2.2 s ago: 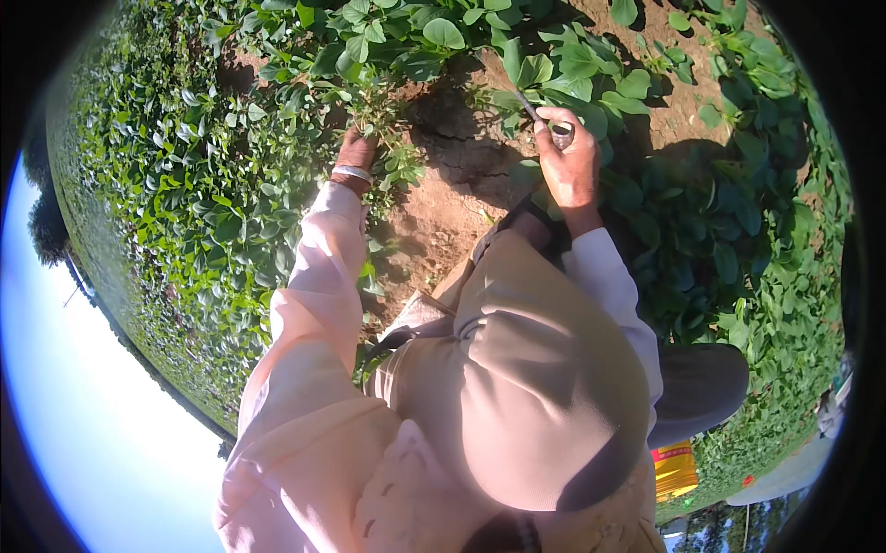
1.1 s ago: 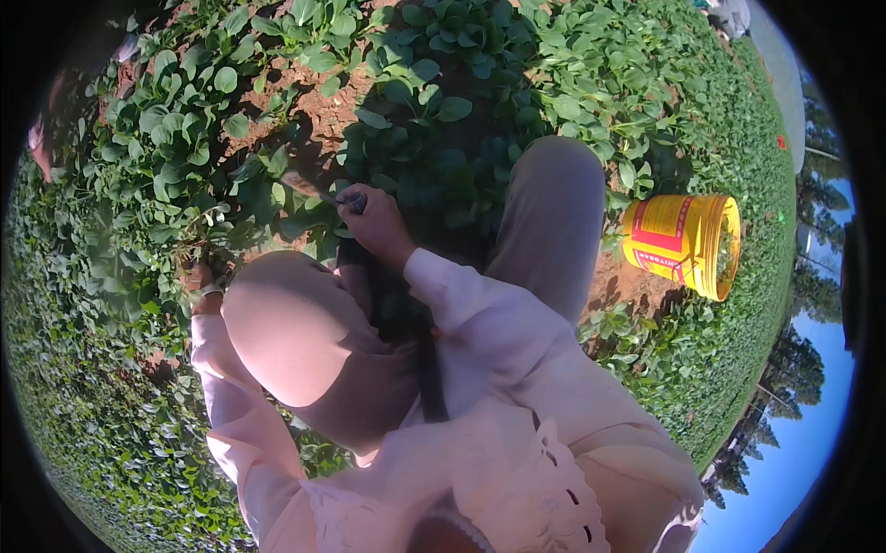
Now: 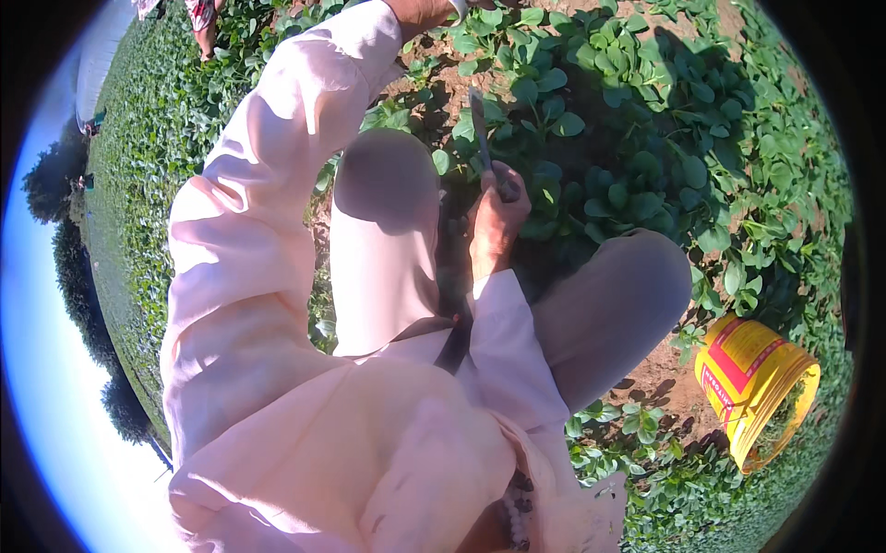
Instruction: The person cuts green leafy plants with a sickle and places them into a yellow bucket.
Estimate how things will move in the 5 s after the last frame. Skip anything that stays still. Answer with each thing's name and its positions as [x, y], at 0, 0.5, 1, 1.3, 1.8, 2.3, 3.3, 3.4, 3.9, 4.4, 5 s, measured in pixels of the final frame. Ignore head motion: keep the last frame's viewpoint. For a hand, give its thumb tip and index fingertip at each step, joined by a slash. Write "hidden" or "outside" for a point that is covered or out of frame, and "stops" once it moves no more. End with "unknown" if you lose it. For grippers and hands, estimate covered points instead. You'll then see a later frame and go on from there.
small sickle knife: [483, 141] [462, 152] [457, 146] [457, 143] [455, 129] [331, 97] [294, 115] [299, 116] [268, 114] [300, 114] [315, 92]
left hand: outside [383, 107]/[386, 104] [403, 103]/[396, 104] [348, 110]/[349, 111] [298, 237]/[304, 238] [366, 232]/[370, 233] [298, 171]/[296, 161] [323, 174]/[320, 158] [336, 187]/[333, 164] [294, 160]/[293, 151] [316, 142]/[315, 127]
right hand: [481, 176]/[486, 168] [471, 178]/[478, 175] [475, 175]/[480, 174] [473, 169]/[476, 167] [466, 159]/[470, 149] [344, 111]/[350, 99] [304, 105]/[302, 100] [308, 108]/[305, 104] [274, 107]/[275, 99] [309, 106]/[307, 101] [331, 91]/[326, 87]

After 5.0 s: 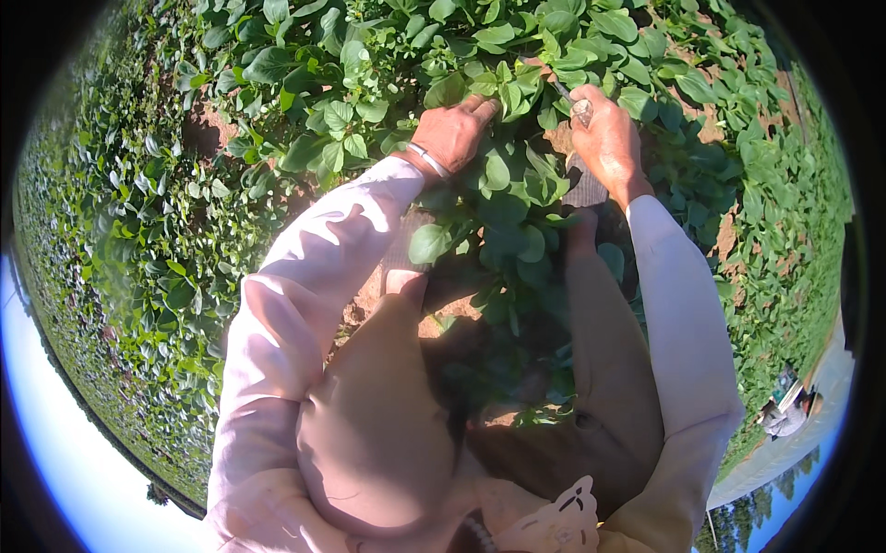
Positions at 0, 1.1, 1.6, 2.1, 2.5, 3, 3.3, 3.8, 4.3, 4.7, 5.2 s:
small sickle knife: [559, 87] [575, 119] [576, 123] [576, 120] [582, 121] [589, 99] [577, 115] [595, 130] [599, 136] [588, 114] [584, 139]
left hand: [475, 120]/[492, 100] [456, 41]/[451, 32] [488, 72]/[502, 56] [470, 59]/[471, 58] [474, 62]/[472, 49] [526, 12]/[526, 22] [522, 70]/[522, 57] [519, 44]/[518, 43] [507, 49]/[504, 44] [539, 21]/[538, 18] [537, 62]/[531, 56]
right hand: [578, 119]/[579, 106] [582, 136]/[582, 119] [581, 142]/[581, 123] [582, 148]/[582, 124] [591, 148]/[592, 124] [598, 123]/[596, 98] [587, 154]/[589, 124] [595, 141]/[596, 126] [599, 149]/[600, 128] [594, 146]/[596, 128] [587, 154]/[591, 133]

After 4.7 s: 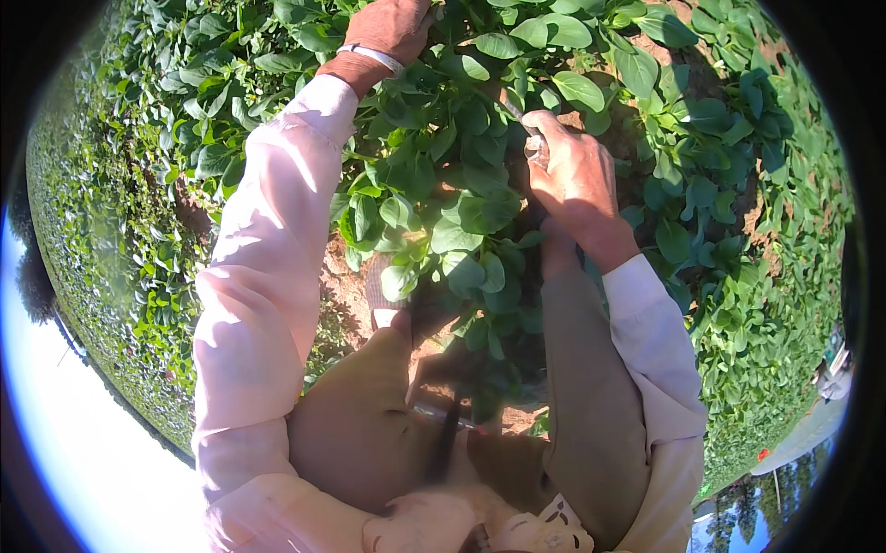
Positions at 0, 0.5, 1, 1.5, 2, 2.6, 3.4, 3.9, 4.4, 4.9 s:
small sickle knife: [515, 112] [515, 146] [501, 128] [503, 129] [500, 131] [587, 124] [575, 101] [582, 98] [580, 85] [581, 80]
left hand: [428, 17]/[429, 13] [464, 55]/[459, 49] [458, 65]/[446, 58] [455, 51]/[438, 42] [460, 67]/[454, 57] outside [546, 58]/[545, 37] [529, 39]/[521, 28] [526, 37]/[518, 30] [507, 27]/[514, 28]
right hand: [531, 150]/[530, 125] [522, 163]/[522, 135] [521, 163]/[523, 143] [522, 167]/[521, 143] [518, 165]/[514, 139] [589, 158]/[595, 136] [578, 122]/[584, 110] [584, 116]/[588, 108] [581, 104]/[585, 95] [589, 108]/[595, 97]

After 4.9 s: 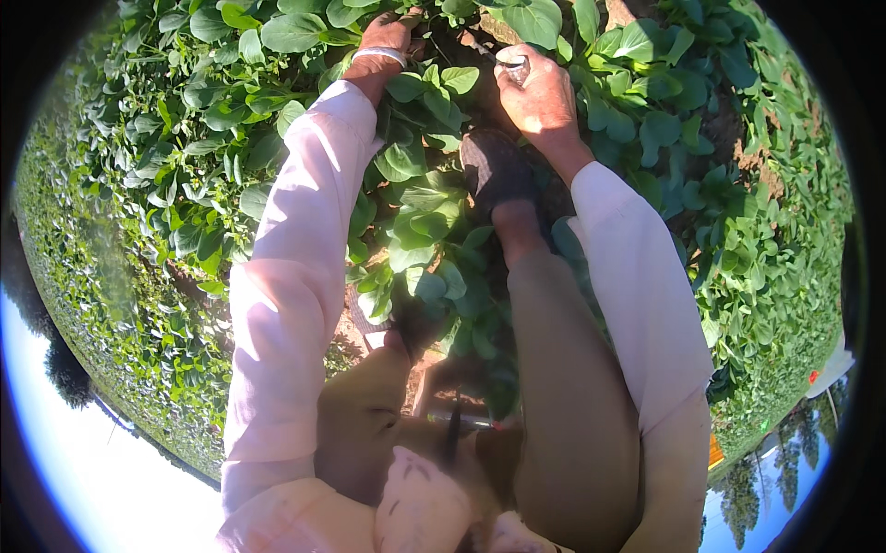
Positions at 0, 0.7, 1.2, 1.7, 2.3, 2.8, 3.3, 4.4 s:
small sickle knife: [487, 53] [489, 91] [503, 24] [502, 43] [504, 45] [537, 60] [552, 64] [434, 43]
left hand: [413, 23]/[422, 21] [445, 61]/[435, 53] outside [425, 26]/[416, 15] [418, 9]/[402, 3] [430, 22]/[428, 5] [466, 43]/[463, 25] [360, 34]/[351, 28]
right hand: [506, 79]/[510, 65] [504, 99]/[503, 98] [517, 49]/[522, 42] [511, 64]/[517, 50] [521, 61]/[524, 55] [547, 79]/[551, 74] [565, 84]/[566, 80] [460, 66]/[460, 51]

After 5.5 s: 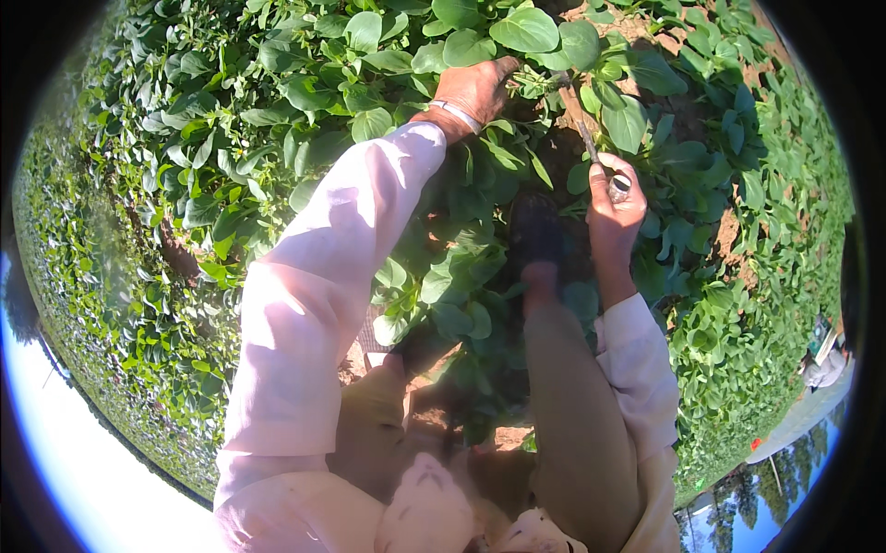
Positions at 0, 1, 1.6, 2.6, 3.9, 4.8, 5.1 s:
small sickle knife: [584, 131] [539, 68] [498, 84] [450, 85] [421, 98] [427, 102] [416, 109]
handful of pale green weed sprigs: hidden hidden hidden hidden [333, 74] [383, 77] [400, 68]
left hand: [503, 84]/[512, 62] [398, 73]/[385, 68] [452, 46]/[452, 24] [412, 47]/[395, 37] [362, 76]/[364, 79] [346, 68]/[346, 54] [343, 69]/[345, 63]
right hand: [593, 169]/[598, 160] [549, 94]/[551, 83] [511, 104]/[516, 90] [472, 104]/[475, 95] [428, 107]/[433, 97] [437, 109]/[439, 100] [415, 117]/[417, 104]

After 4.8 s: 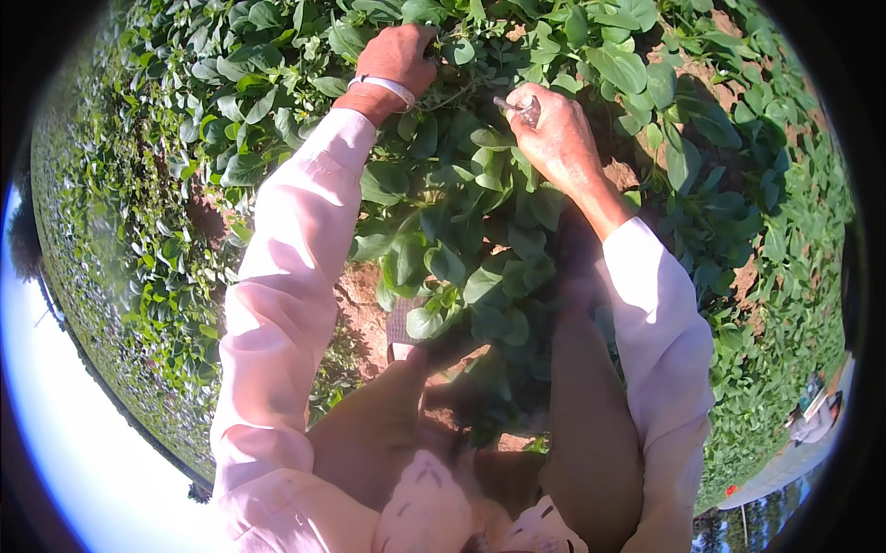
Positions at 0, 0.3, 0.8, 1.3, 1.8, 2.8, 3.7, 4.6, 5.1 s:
small sickle knife: [507, 106] [495, 111] [519, 130] [569, 167] [563, 165] [511, 134] [581, 150] [601, 175] [567, 179]
handful of pale green weed sprigs: [464, 72] [473, 66] [470, 73] [498, 62] [504, 116] [475, 92] [518, 124] [530, 139] [523, 114]
left hand: [429, 55]/[430, 42] [417, 56]/[418, 50] [400, 57]/[405, 33] [467, 89]/[463, 59] [485, 144]/[476, 118] [449, 95]/[453, 84] [485, 124]/[492, 98] [501, 138]/[502, 113] [500, 129]/[483, 114]
right hand: [516, 116]/[518, 107] [492, 119]/[496, 106] [535, 158]/[538, 142] [584, 194]/[587, 181] [584, 192]/[588, 183] [529, 153]/[532, 143] [598, 177]/[603, 164] [611, 208]/[614, 191] [587, 205]/[589, 191]

